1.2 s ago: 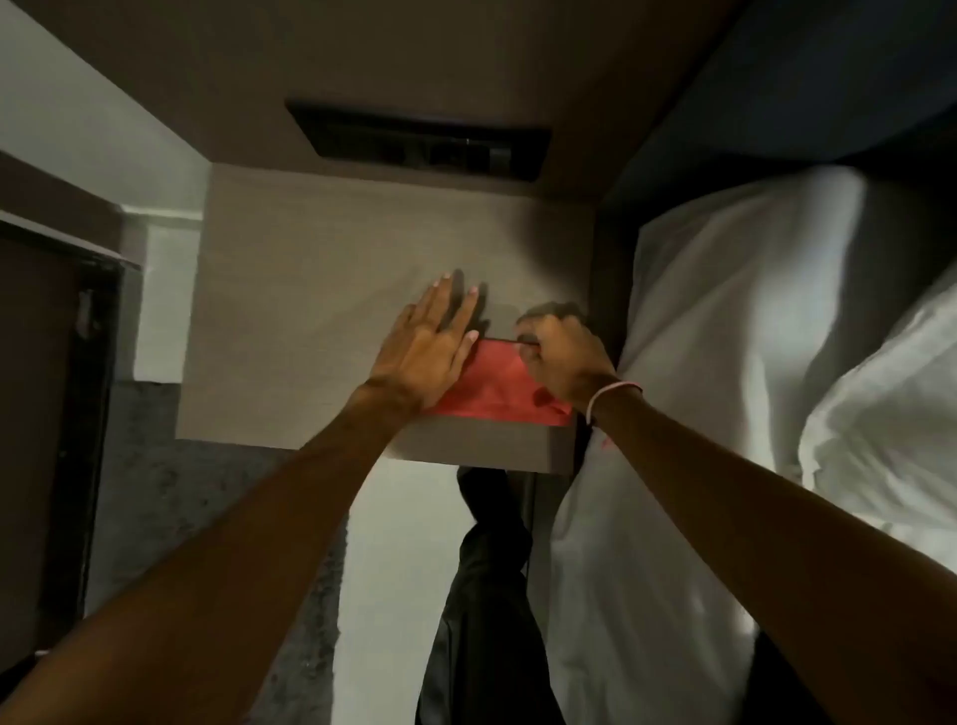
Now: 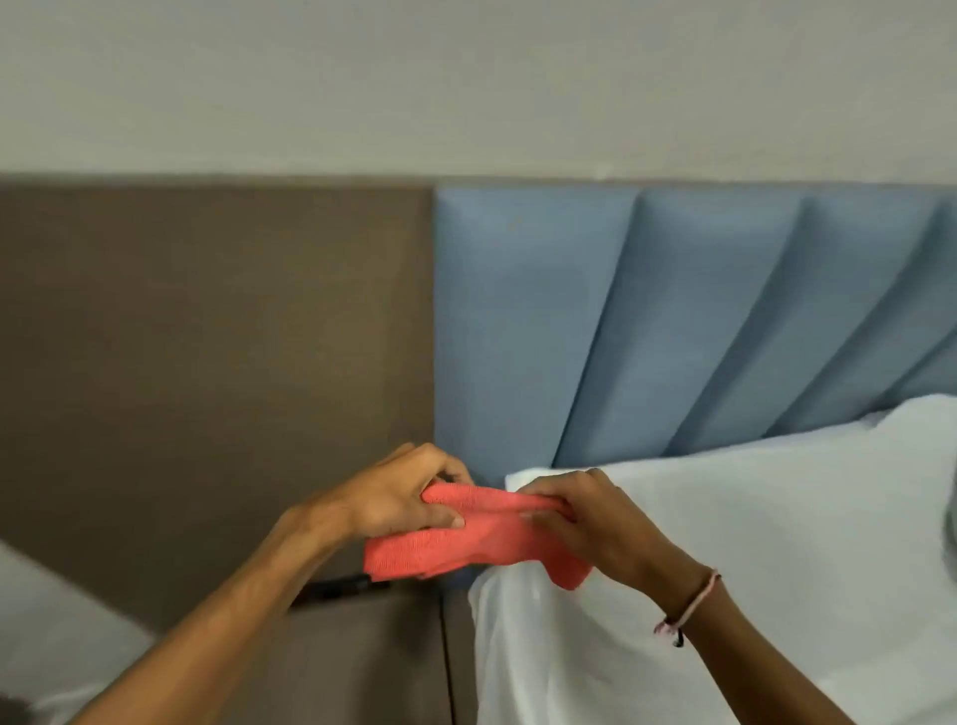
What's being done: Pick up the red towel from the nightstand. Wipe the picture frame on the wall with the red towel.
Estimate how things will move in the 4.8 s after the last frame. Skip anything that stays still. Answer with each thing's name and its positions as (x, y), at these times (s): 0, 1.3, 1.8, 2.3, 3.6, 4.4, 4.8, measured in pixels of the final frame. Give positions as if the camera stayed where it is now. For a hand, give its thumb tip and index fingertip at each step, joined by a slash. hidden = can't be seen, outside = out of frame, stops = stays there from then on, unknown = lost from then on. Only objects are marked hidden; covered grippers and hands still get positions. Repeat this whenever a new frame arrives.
red towel: (481, 534) hidden outside hidden hidden hidden hidden

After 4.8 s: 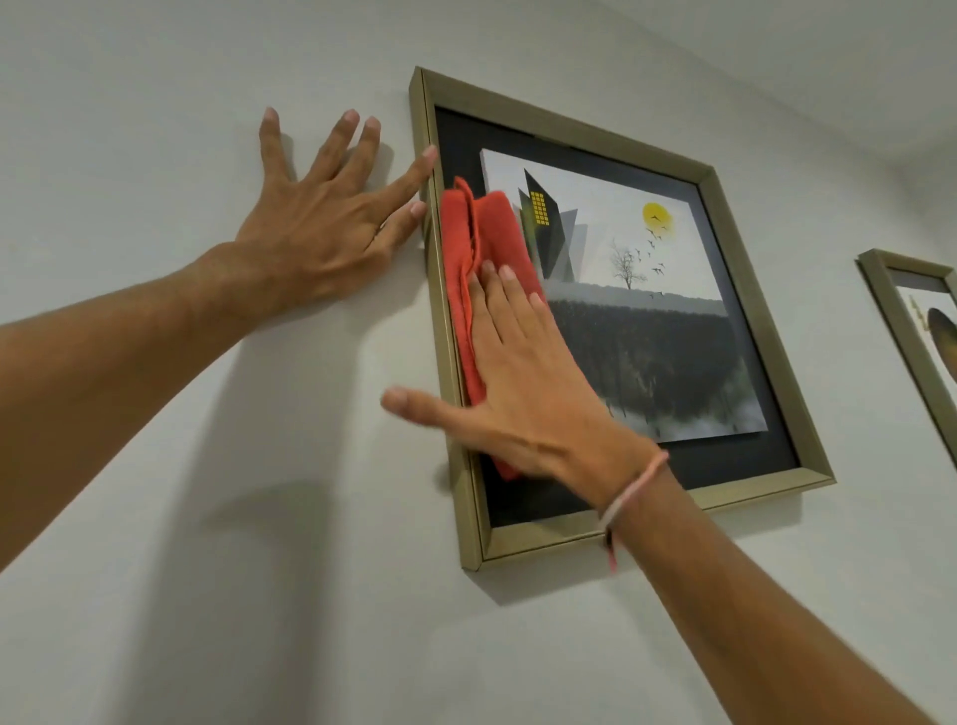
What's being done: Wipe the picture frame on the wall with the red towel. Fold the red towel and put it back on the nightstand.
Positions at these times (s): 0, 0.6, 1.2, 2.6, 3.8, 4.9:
red towel: (483, 314) (525, 519) (754, 499) (535, 596) outside hidden
left hand: (419, 208)/(429, 134) (440, 240)/(428, 137) (441, 237)/(432, 133) (442, 243)/(429, 146) outside unknown
right hand: (390, 390)/(480, 264) (451, 724)/(510, 463) (692, 512)/(702, 469) (449, 639)/(485, 524) (424, 617)/(474, 580) unknown

